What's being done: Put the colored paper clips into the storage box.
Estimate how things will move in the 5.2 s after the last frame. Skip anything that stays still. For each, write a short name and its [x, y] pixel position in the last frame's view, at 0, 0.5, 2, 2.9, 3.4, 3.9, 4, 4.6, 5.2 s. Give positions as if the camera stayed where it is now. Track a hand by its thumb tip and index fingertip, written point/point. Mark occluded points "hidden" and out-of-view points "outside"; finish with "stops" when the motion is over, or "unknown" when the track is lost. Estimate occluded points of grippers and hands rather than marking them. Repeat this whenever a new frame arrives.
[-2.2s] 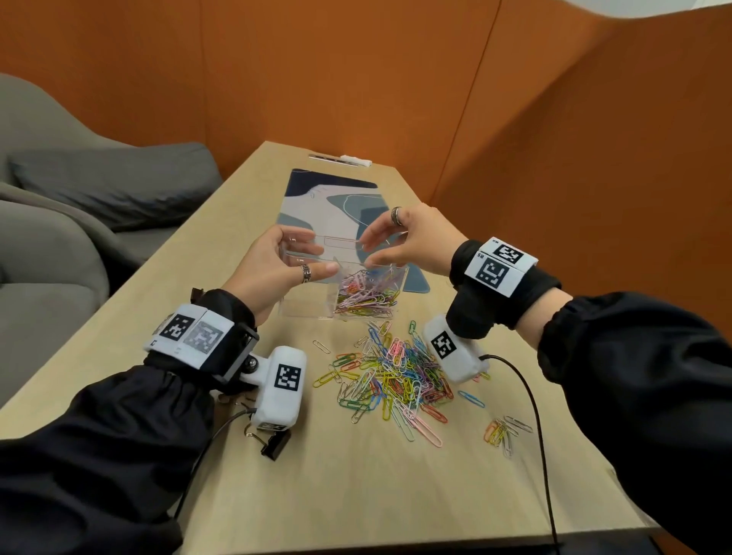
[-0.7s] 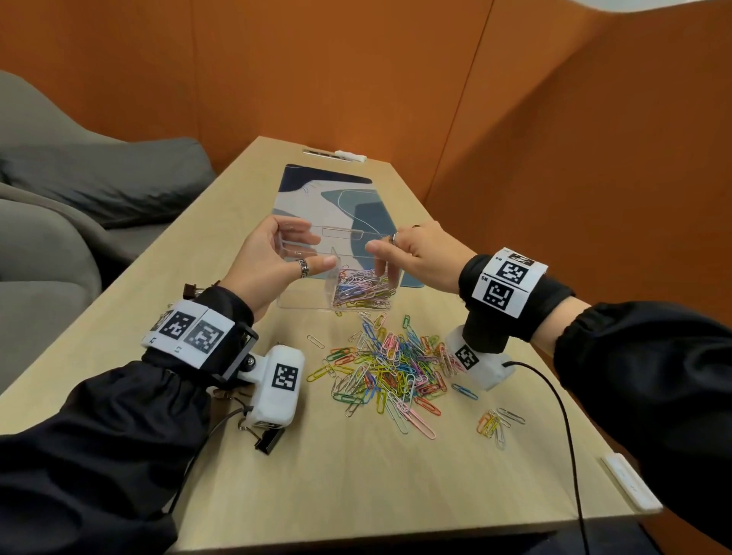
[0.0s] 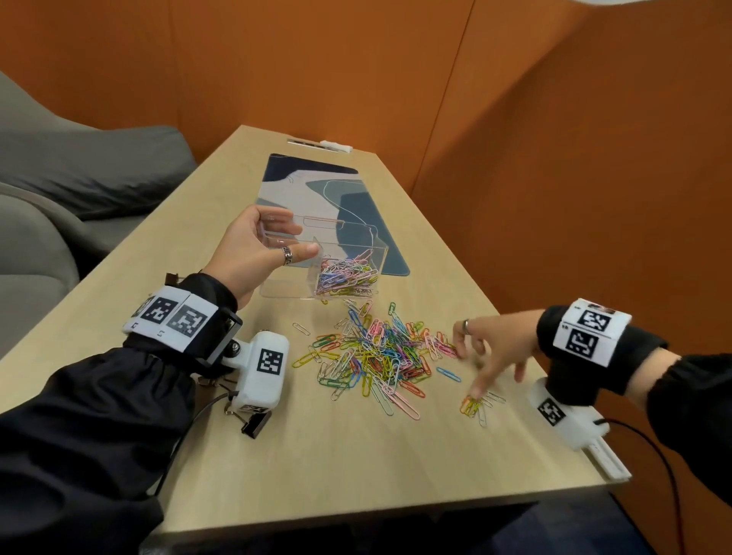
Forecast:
clear plastic storage box: [320, 262] [321, 263] [319, 264] [325, 272] [324, 272] [324, 267] [324, 265] [308, 248] [299, 244]
bunch of colored paper clips: hidden hidden [410, 347] [365, 233] [353, 263] hidden hidden hidden hidden
left hand: [318, 244]/[294, 211] [316, 245]/[295, 213] [313, 245]/[291, 212] [324, 260]/[306, 222] [324, 260]/[307, 222] [322, 253]/[303, 216] [320, 250]/[302, 215] [301, 229]/[272, 201] [291, 225]/[260, 199]
right hand: [470, 394]/[465, 361] [446, 365]/[456, 358] [408, 358]/[405, 347] [361, 245]/[365, 237] [355, 237]/[355, 240] [358, 229]/[359, 258] [359, 231]/[359, 259] [363, 351]/[380, 385] [345, 299]/[340, 291]

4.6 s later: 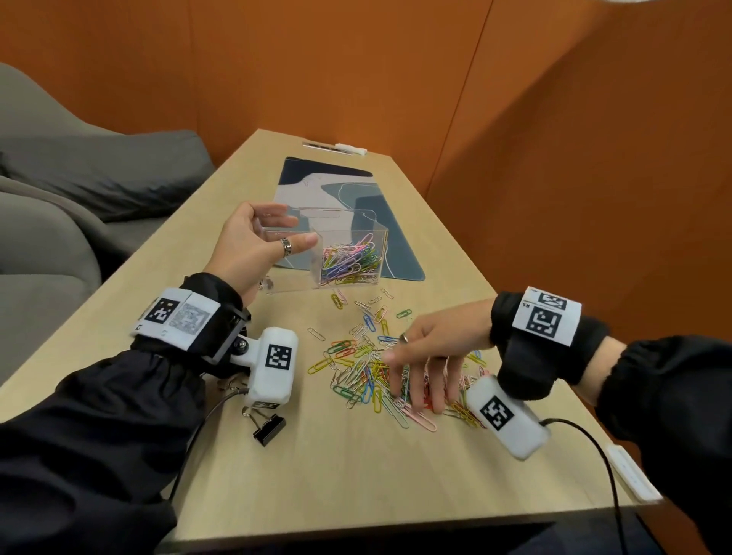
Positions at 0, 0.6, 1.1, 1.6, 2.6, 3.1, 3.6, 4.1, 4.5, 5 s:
clear plastic storage box: [324, 253] [315, 249] [297, 239] [293, 240] [300, 246] [299, 245] [300, 245] [314, 261] [323, 260] [321, 260]
pile of colored paper clips: [387, 372] [383, 362] [378, 363] [376, 366] [386, 374] [407, 378] stops
bunch of colored paper clips: hidden hidden hidden hidden hidden [379, 359] [390, 336] [377, 220] [344, 234] hidden
left hand: [317, 234]/[289, 206] [308, 230]/[277, 204] [289, 221]/[253, 196] [287, 221]/[250, 200] [295, 225]/[260, 201] [294, 225]/[259, 199] [296, 226]/[260, 201] [312, 242]/[286, 209] [316, 244]/[293, 211] [316, 241]/[293, 209]
right hand: [379, 359]/[396, 394] [360, 305]/[355, 296] [345, 300]/[341, 292] [334, 328]/[303, 325] [379, 406]/[360, 363] [375, 371]/[364, 356] [388, 343]/[379, 336] [378, 224]/[372, 214] [344, 237]/[340, 225] [352, 228]/[351, 253]

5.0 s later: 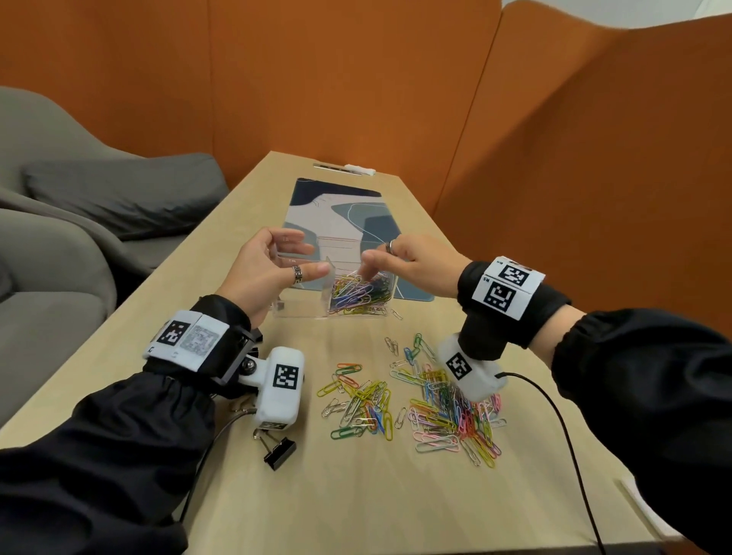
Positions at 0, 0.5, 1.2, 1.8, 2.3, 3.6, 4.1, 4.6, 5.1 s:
pile of colored paper clips: [421, 405] [421, 405] [421, 405] [421, 404] [393, 394] stops
bunch of colored paper clips: hidden hidden hidden hidden [427, 378] [379, 262] [361, 277] hidden hidden
left hand: [328, 265]/[306, 233] [331, 268]/[309, 235] [331, 269]/[308, 236] [333, 273]/[312, 239] [333, 275]/[311, 240] [338, 274]/[317, 243] [337, 276]/[317, 243] [332, 268]/[309, 237] [317, 259]/[293, 232]
right hand: [363, 252]/[362, 276] [447, 341]/[471, 376] [473, 331]/[490, 351] [424, 422]/[423, 376] [429, 389]/[431, 374] [371, 269]/[368, 260] [361, 264]/[357, 256] [414, 274]/[413, 284] [393, 326]/[393, 329]

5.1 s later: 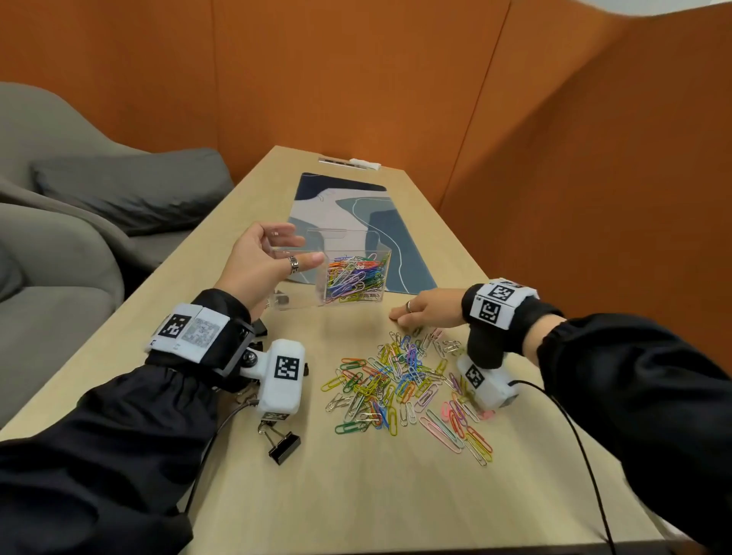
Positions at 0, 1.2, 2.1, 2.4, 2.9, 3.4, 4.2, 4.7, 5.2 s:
clear plastic storage box: [327, 271] [337, 282] [335, 280] [341, 285] [347, 285] [345, 285] [328, 267] stops
pile of colored paper clips: [397, 386] [397, 386] [397, 386] [397, 386] [397, 386] [397, 386] [397, 386] [389, 387] [404, 403]
bunch of colored paper clips: hidden [470, 420] [446, 353] [402, 256] [372, 273] hidden hidden hidden hidden
left hand: [321, 254]/[297, 226] [333, 265]/[310, 233] [331, 263]/[307, 232] [336, 267]/[315, 235] [340, 271]/[320, 236] [339, 268]/[319, 234] [320, 250]/[295, 222] stops
right hand: [398, 321]/[398, 325] [463, 465]/[460, 406] [446, 363]/[443, 353] [400, 266]/[402, 260] [366, 267]/[365, 261] [370, 240]/[396, 266] [371, 326]/[379, 357] [341, 351]/[342, 350] [373, 415]/[355, 391]

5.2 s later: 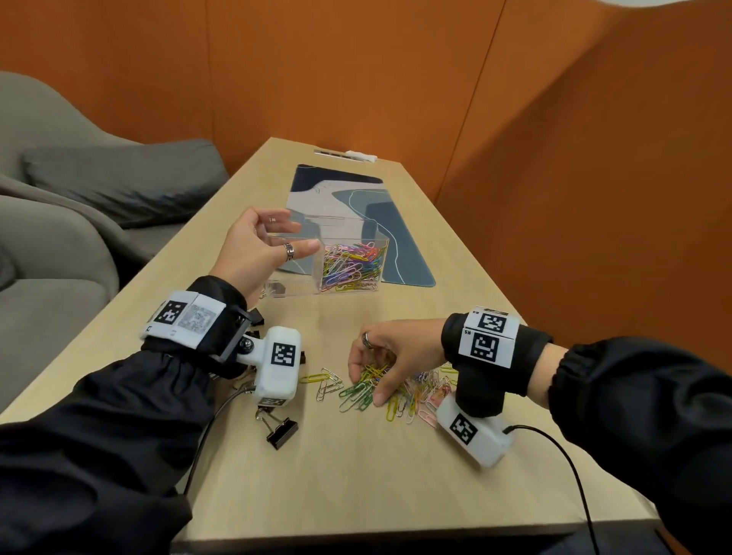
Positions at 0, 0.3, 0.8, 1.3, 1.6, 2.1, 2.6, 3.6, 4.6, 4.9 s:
clear plastic storage box: [324, 257] [324, 259] [324, 262] [333, 267] [336, 269] [335, 265] [334, 265] [320, 251] [321, 255] [324, 257]
pile of colored paper clips: [400, 388] [416, 381] [416, 381] [416, 381] [416, 381] [416, 381] [416, 381] [416, 381] [416, 388] [411, 383]
bunch of colored paper clips: [371, 378] [377, 380] [388, 303] [367, 234] [361, 242] hidden hidden hidden hidden hidden
left hand: [317, 240]/[291, 212] [319, 241]/[293, 213] [318, 244]/[293, 214] [328, 251]/[304, 217] [330, 252]/[307, 220] [329, 250]/[306, 217] [329, 248]/[308, 215] [311, 235]/[285, 207] [313, 238]/[285, 210] [317, 240]/[291, 212]
right hand: [370, 402]/[352, 379] [374, 387]/[366, 375] [388, 307]/[385, 300] [369, 236]/[370, 231] [358, 237]/[357, 229] [371, 200]/[365, 211] [371, 236]/[369, 244] [380, 226]/[374, 255] [383, 395]/[351, 387] [398, 380]/[388, 389]

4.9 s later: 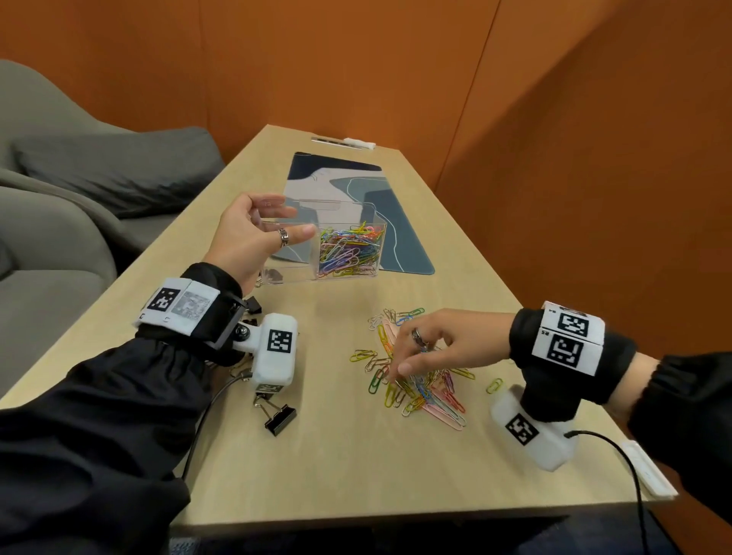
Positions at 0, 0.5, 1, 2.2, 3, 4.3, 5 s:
clear plastic storage box: [321, 244] [323, 245] [323, 246] [331, 258] [337, 257] [343, 261] [343, 262]
pile of colored paper clips: [409, 370] [403, 352] [395, 356] stops
bunch of mostly blue paper clips: hidden hidden [410, 351] [397, 217] [358, 242] hidden hidden
left hand: [314, 226]/[287, 198] [316, 229]/[289, 198] [315, 229]/[291, 199] [327, 241]/[304, 208] [329, 238]/[308, 205] [334, 241]/[313, 209] [335, 243]/[315, 210]
right hand: [396, 367]/[386, 376] [397, 293]/[398, 314] [407, 360]/[405, 344] [393, 237]/[388, 225] [378, 216]/[363, 223] [431, 335]/[458, 365] [430, 290]/[433, 315]

